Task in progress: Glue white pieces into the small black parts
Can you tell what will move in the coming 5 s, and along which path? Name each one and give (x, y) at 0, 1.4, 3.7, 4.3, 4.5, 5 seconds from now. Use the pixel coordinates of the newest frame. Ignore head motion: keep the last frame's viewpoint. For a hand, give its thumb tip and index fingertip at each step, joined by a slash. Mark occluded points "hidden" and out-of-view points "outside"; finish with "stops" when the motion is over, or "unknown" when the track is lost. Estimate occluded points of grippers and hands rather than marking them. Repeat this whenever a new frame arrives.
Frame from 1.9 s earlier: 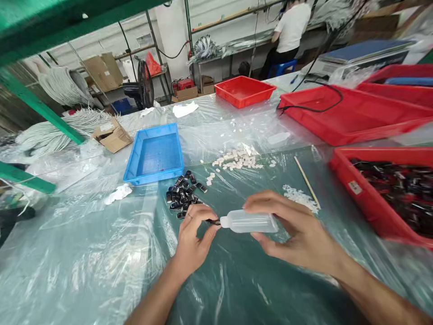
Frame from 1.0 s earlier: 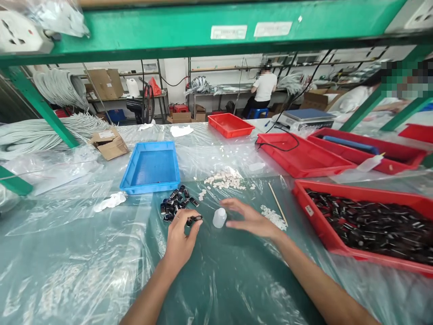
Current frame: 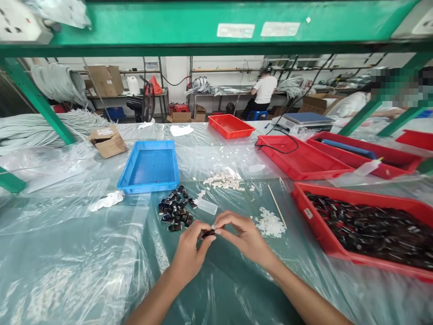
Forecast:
translucent glue bottle: (206, 207) (206, 207) (214, 205) (227, 206) stops
small black part: (208, 233) (209, 231) (191, 235) (196, 242) stops
left hand: (213, 237)/(212, 232) (211, 238)/(210, 235) (204, 230)/(197, 232) (203, 235)/(203, 240) (202, 236)/(199, 240) (209, 237)/(205, 239)
right hand: (220, 233)/(217, 229) (223, 236)/(218, 236) (222, 216)/(218, 202) (226, 211)/(226, 203) (224, 213)/(223, 194) unknown

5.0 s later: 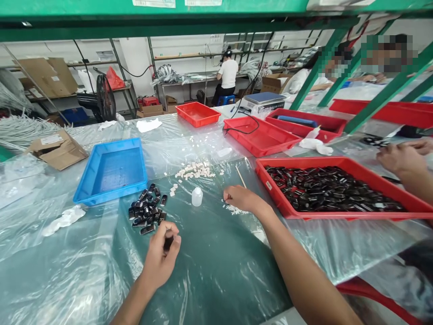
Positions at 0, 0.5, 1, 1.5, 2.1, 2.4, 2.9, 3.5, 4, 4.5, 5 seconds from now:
small black part: (168, 242) (175, 245) (172, 245) (174, 246) (178, 250) (179, 249) (177, 249) (180, 252) (159, 240) hidden hidden
tiny translucent white piece: hidden (222, 191) (182, 241) (181, 242) (183, 248) (184, 247) (182, 247) hidden hidden hidden hidden
left hand: (179, 234)/(177, 236) (184, 242)/(183, 239) (176, 241)/(176, 241) (179, 244)/(177, 243) (179, 247)/(178, 244) (180, 249)/(180, 244) (179, 249)/(179, 243) (182, 262)/(183, 252) (168, 232)/(168, 225) unknown

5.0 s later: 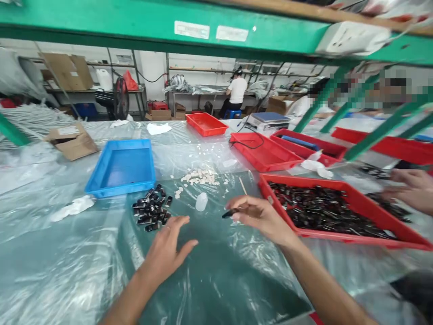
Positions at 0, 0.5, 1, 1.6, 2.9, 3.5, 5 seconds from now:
translucent glue bottle: (202, 202) (202, 202) (202, 218) (203, 222) (206, 216) (205, 219) (212, 201)
small black part: (230, 213) (181, 229) (175, 221) (180, 225) (178, 225) (179, 224) (182, 225)
left hand: (191, 240)/(189, 219) (185, 234)/(187, 227) (177, 225)/(179, 218) (181, 229)/(185, 222) (181, 232)/(183, 223) (182, 227)/(183, 221) (180, 228)/(182, 225)
right hand: (233, 216)/(232, 211) (212, 207)/(212, 193) (207, 226)/(202, 212) (209, 232)/(202, 215) (208, 220)/(206, 210) (208, 227)/(206, 212) (213, 205)/(208, 196)

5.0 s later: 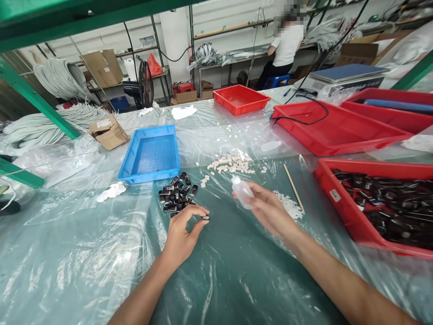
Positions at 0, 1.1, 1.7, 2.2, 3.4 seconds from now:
translucent glue bottle: (243, 192) (235, 224) (236, 227) (237, 227) (241, 223)
right hand: (244, 197)/(237, 186) (240, 236)/(223, 222) (243, 237)/(225, 223) (244, 238)/(230, 228) (245, 228)/(234, 219)

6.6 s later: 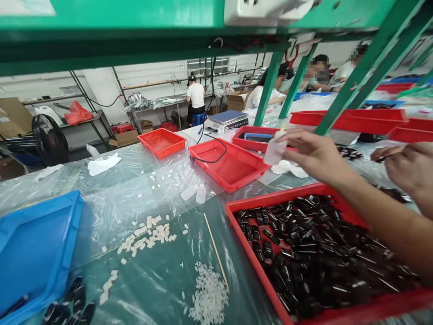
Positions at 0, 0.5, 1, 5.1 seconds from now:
glue bottle with yellow tip: (275, 149) (224, 300) outside hidden
right hand: (282, 148)/(281, 140) outside/(216, 299) outside unknown

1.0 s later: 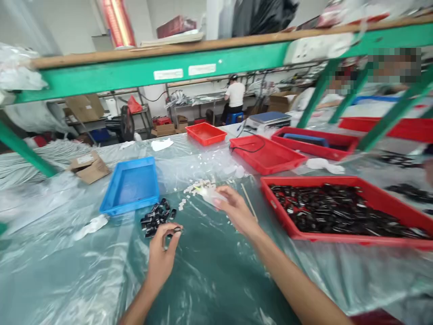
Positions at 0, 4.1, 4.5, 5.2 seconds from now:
glue bottle with yellow tip: (212, 196) hidden (224, 247) (196, 235)
small black part: (174, 231) (186, 256) (185, 256) (180, 259)
left hand: (177, 234)/(178, 229) (183, 263)/(184, 252) (182, 264)/(185, 250) (179, 263)/(179, 257)

